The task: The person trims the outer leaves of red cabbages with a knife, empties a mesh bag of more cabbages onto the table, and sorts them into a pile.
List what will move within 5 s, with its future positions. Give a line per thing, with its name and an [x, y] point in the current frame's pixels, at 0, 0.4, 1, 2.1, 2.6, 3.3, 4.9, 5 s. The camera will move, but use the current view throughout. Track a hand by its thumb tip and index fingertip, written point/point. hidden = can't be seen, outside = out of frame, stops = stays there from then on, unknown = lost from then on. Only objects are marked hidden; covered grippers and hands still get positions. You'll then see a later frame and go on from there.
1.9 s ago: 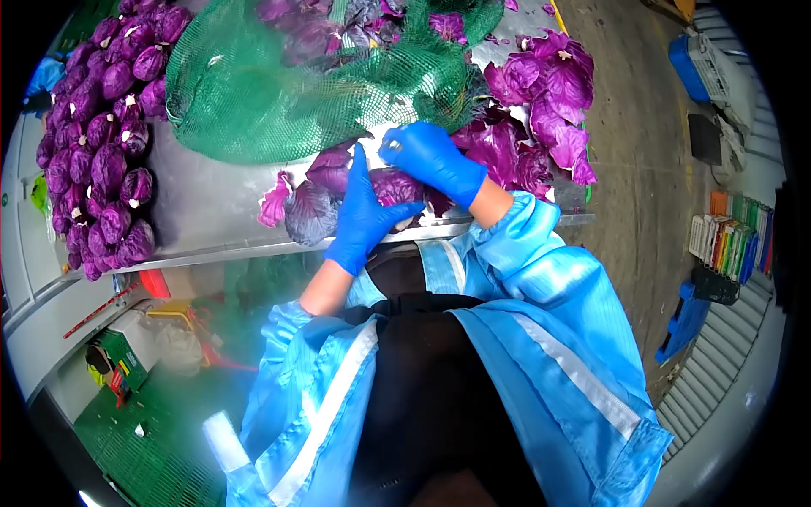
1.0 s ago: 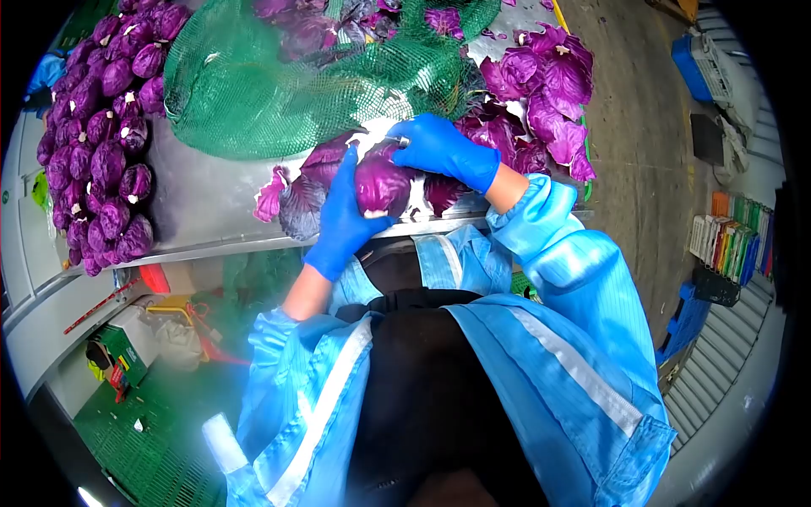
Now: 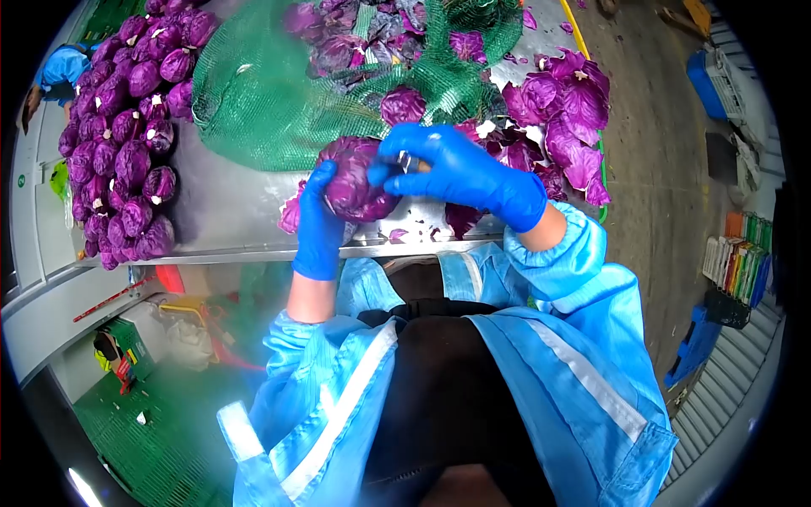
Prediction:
red cabbage head: [356, 180] [377, 188] [361, 181] [368, 192] [401, 215] [392, 224] [291, 182] [277, 176]
knife with wooden handle: [408, 162] [379, 160] [469, 107] [486, 175] [414, 139] [427, 167] [334, 121] [325, 126]
left hand: [332, 166]/[348, 148] [352, 170]/[361, 157] [316, 162]/[348, 147] [331, 172]/[366, 147] [400, 165]/[450, 166] [432, 227]/[436, 187] [301, 183]/[293, 152] [289, 179]/[287, 147]
right hand: [393, 186]/[376, 152] [406, 188]/[392, 158] [479, 140]/[483, 97] [465, 138]/[461, 114] [438, 211]/[416, 169] [426, 215]/[407, 178] [326, 155]/[326, 158] [321, 159]/[322, 155]

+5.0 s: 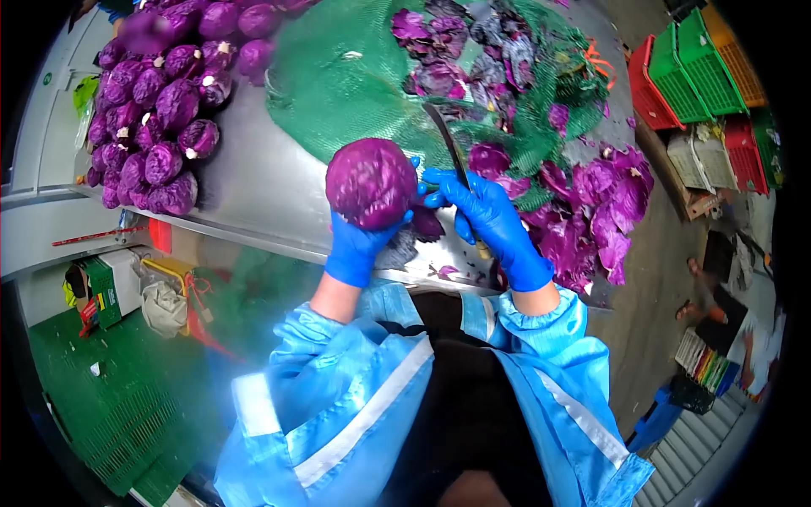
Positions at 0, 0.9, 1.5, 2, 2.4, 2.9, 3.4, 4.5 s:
red cabbage head: [371, 184] [195, 33] hidden hidden hidden hidden hidden hidden
knife with wooden handle: [454, 158] [475, 163] [451, 174] [524, 179] [727, 189] [696, 440] hidden [718, 368]
green mesh bag: [424, 82] [424, 82] [424, 82] [430, 74] [522, 124] [612, 271] [608, 282] [654, 193]
bunch of wilted grey-purple leaves: [466, 53] [466, 53] [466, 53] [466, 53] [494, 141] [551, 186] [582, 216] [631, 166]
left hand: [389, 192]/[387, 157] [171, 45]/[188, 26] [306, 71]/[272, 39] [280, 44]/[287, 31] [616, 72]/[657, 29] [533, 87]/[522, 53] [625, 135]/[623, 127] unknown
right hand: [445, 190]/[434, 183] [452, 184]/[450, 171] [434, 175]/[432, 161] [499, 182]/[507, 157] [683, 194]/[696, 135] [675, 427]/[684, 408] [660, 427]/[664, 415] [723, 358]/[727, 351]

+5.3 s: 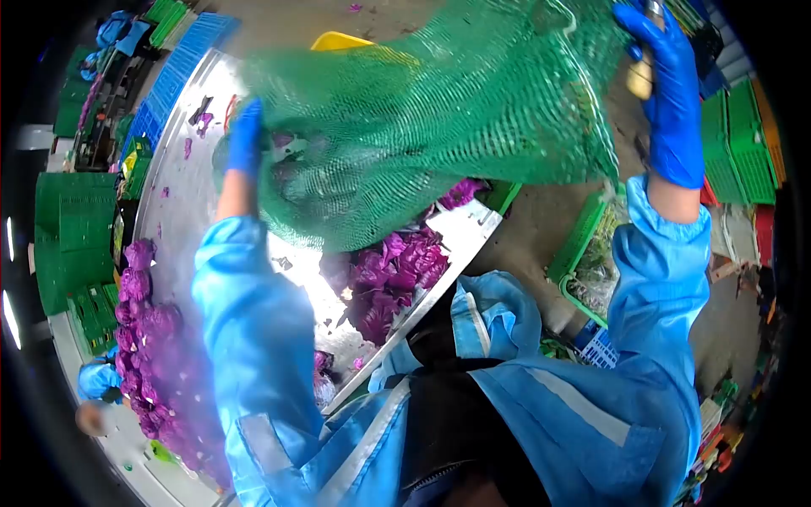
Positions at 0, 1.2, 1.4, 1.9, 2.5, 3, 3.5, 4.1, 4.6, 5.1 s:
knife with wooden handle: [649, 38] [641, 68] [599, 74] [520, 78] [279, 455] hidden hidden [509, 126] [387, 177] [204, 280]
green mesh bag: [424, 120] [386, 114] [374, 127] [284, 168] [183, 414] [249, 378] [281, 203] [380, 107] [355, 118] [277, 294]
heap of purple cabbage leaves: [399, 269] [399, 269] [399, 269] [399, 269] [399, 269] [399, 269] [415, 208] hidden hidden hidden
bunch of wilted grey-purple leaves: hidden hidden hidden [371, 153] [367, 152] [367, 152] [392, 131] hidden hidden hidden
left hand: [263, 102]/[272, 102] [110, 121]/[116, 98] [159, 144]/[166, 131] [40, 235]/[34, 220] [132, 461]/[122, 461] [273, 365]/[266, 360] [313, 202]/[307, 194] [365, 92]/[341, 80] [374, 243]/[339, 192] [255, 315]/[244, 287]
right hand: [623, 11]/outside [615, 5]/outside [567, 38]/outside outside [237, 456]/[225, 443] [325, 375]/[317, 373] [378, 281]/[379, 279] [496, 130]/[493, 115] [398, 108]/[389, 92] [222, 315]/[224, 292]

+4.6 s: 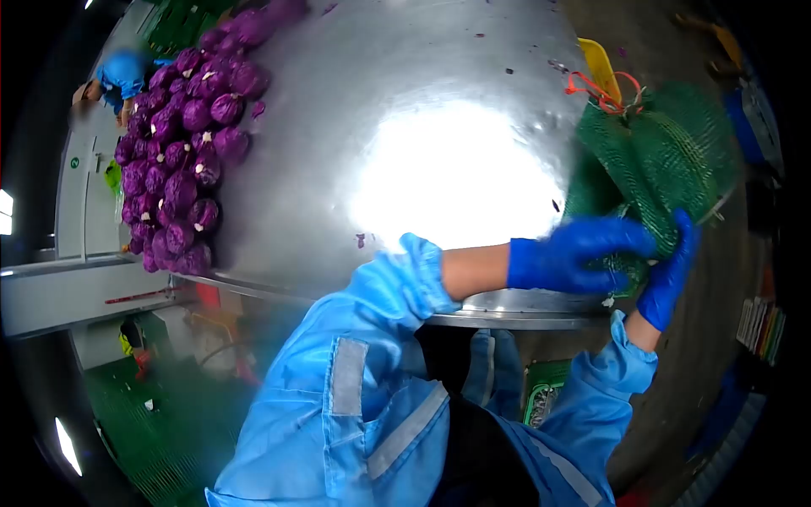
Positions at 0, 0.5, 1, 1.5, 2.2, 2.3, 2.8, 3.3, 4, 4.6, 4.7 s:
knife with wooden handle: [617, 231] [454, 116] [568, 175] [572, 204] [571, 207] [573, 226] hidden hidden [600, 296] [589, 309] [592, 308]
green mesh bag: [646, 177] [454, 197] [262, 96] [323, 35] [615, 114] [624, 131] [324, 37] [602, 107] [319, 90] [306, 238] [345, 236]
left hand: [618, 289]/[646, 238] [429, 194]/[442, 157] [233, 115]/[226, 109] [314, 49]/[305, 50] [602, 98]/[612, 87] [615, 117]/[625, 103] [299, 55]/[300, 50] [567, 114]/[566, 91] [255, 123]/[267, 116] [287, 243]/[283, 232] [333, 243]/[331, 229]
right hand: [679, 221]/[677, 198] [433, 169]/[435, 144] [547, 197]/[547, 193] [546, 216]/[544, 217] [545, 211]/[544, 211] [536, 225]/[537, 222] [568, 307]/[569, 303] [568, 305]/[567, 300] [570, 301]/[569, 296] stops

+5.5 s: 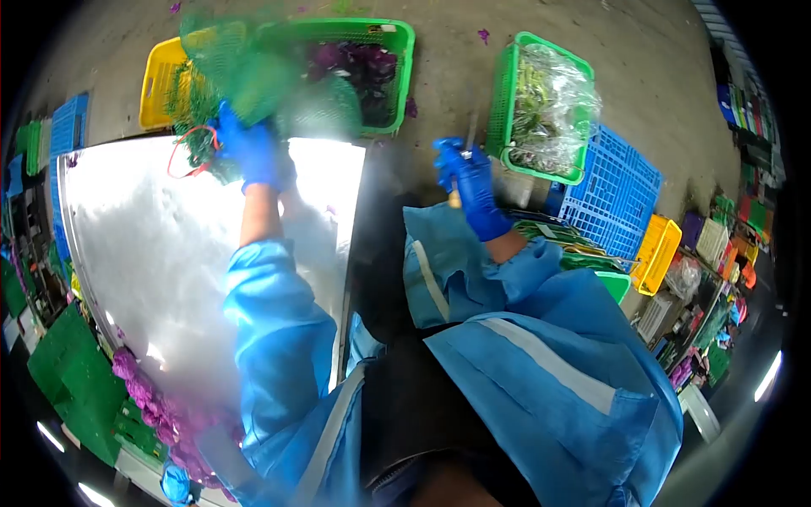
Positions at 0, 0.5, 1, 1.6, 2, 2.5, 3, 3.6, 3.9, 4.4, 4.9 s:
knife with wooden handle: [468, 146] [359, 188] [326, 326] [269, 314] [251, 309] [219, 308] [219, 274] [219, 338] [206, 430] hidden hidden
green mesh bag: [253, 89] [162, 248] [341, 454] [459, 460] [431, 439] [421, 399] [404, 388] [404, 388] [404, 388] hidden hidden
small red cabbage: hidden hidden hidden hidden hidden hidden hidden hidden hidden outside [230, 495]
left hand: [258, 109]/[237, 99] [169, 346]/[163, 324] [365, 480]/[359, 477] [485, 465]/[484, 456] [442, 429]/[446, 435] [459, 380]/[459, 382] [447, 359]/[447, 361] [376, 370]/[373, 368] [317, 468]/[320, 475] [254, 506]/outside [230, 492]/outside
right hand: [443, 150]/[438, 145] [357, 221]/[348, 215] [328, 329]/[315, 323] [286, 311]/[282, 306] [268, 308]/[266, 301] [239, 301]/[237, 292] [240, 275]/[239, 265] [221, 332]/[196, 329] [210, 429]/[187, 429] [205, 486]/[184, 492] [214, 499]/outside

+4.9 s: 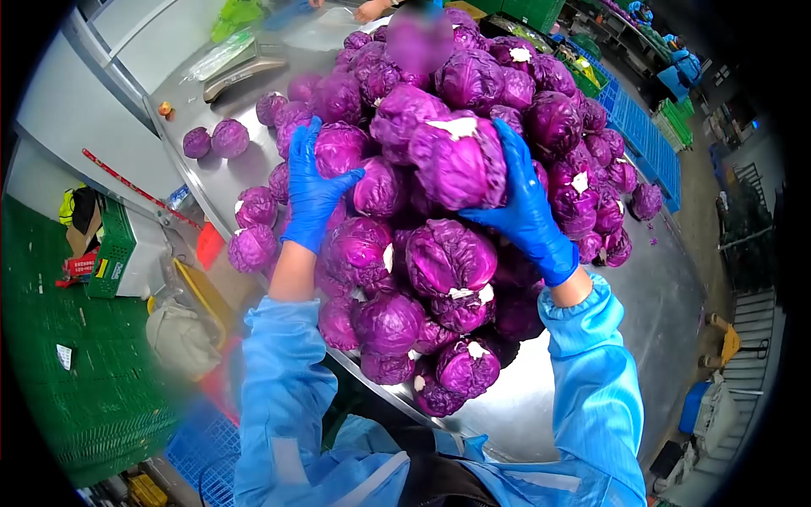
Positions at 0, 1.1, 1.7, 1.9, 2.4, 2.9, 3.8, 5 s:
red cabbage with white stem: [459, 161] [233, 158] [223, 181] [232, 183] [255, 149] hidden hidden hidden
small red cabbage: [340, 150] [225, 139] [229, 136] [229, 136] [229, 136] [229, 136] hidden hidden
dark red cabbage: [554, 123] [554, 123] [554, 123] [554, 123] [555, 125] [547, 98] [322, 60] hidden
red cabbage head: hidden hidden hidden hidden [390, 59] [429, 67] [257, 78] hidden
left hand: [359, 173]/[314, 120] [214, 149]/[216, 145] [195, 178]/[202, 174] [210, 173]/[205, 173] [243, 120]/[220, 118] [446, 76]/[443, 36] [263, 75]/[242, 65] [370, 114]/[361, 63]
right hand: [463, 211]/[496, 122] [228, 147]/[204, 147] [249, 158]/[237, 144] [283, 123]/[273, 103] [546, 154]/[588, 114] [530, 119]/[570, 87] [334, 81]/[334, 30] [490, 153]/[489, 93]

